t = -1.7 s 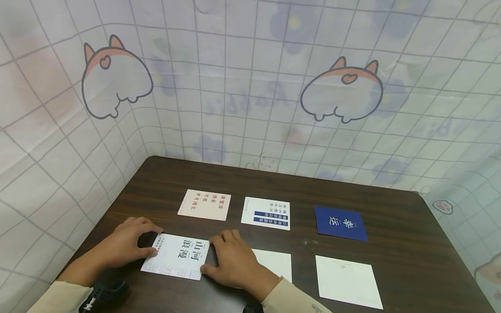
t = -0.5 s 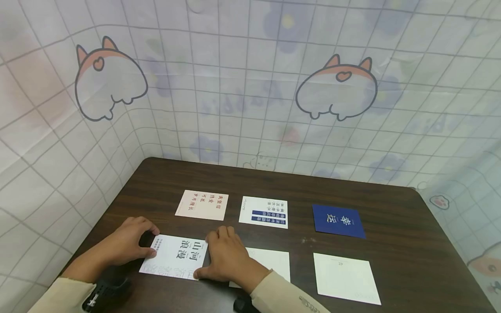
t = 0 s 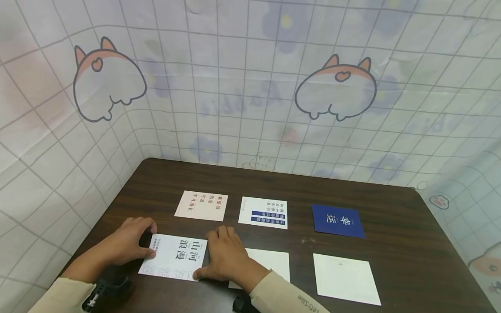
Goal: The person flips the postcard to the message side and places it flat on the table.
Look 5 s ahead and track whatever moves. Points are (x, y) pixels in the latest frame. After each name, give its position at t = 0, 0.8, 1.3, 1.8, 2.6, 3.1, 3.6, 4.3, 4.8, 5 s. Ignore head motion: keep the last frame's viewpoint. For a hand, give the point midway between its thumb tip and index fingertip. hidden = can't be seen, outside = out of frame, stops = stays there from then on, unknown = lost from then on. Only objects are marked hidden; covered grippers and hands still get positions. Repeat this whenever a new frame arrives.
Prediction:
white postcard with dark green characters and handwritten back: (174, 257) (175, 250) (178, 244) (172, 245) (175, 251) (175, 258) (175, 260) stops
left hand: (159, 242) (159, 235) (157, 239) (152, 240) (158, 243) (159, 248) (158, 252) stops

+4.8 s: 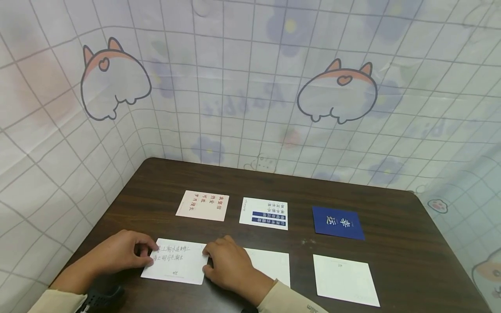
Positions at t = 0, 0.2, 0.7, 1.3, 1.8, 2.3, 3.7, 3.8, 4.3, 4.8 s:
left hand: (159, 253) (160, 254) (163, 252) (181, 242) (194, 236) (206, 233) (227, 219) (229, 218) (234, 214) (238, 209)
right hand: (208, 256) (208, 256) (208, 257) (214, 257) (226, 251) (242, 246) (272, 228) (274, 226) (280, 218) (284, 213)

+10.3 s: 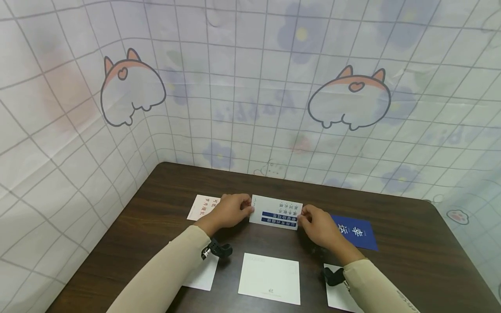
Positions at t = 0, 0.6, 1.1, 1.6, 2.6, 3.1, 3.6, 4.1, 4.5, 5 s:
white postcard with blue stripes: (276, 212) (276, 211) (277, 214) (275, 215) (275, 219) (274, 220) stops
right hand: (297, 215) (296, 214) (297, 215) (296, 215) (294, 220) (292, 222) (291, 224) (292, 224) (292, 224) (288, 221)

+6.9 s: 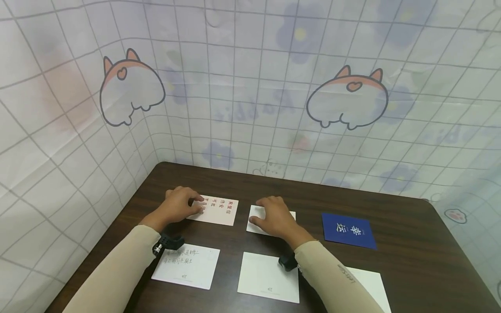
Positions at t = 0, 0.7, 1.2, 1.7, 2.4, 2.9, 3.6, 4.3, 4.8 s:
left hand: (204, 203) (200, 201) (199, 200) (199, 200) (198, 202) (197, 203) (196, 198) stops
right hand: (253, 208) (244, 208) (240, 207) (236, 207) stops

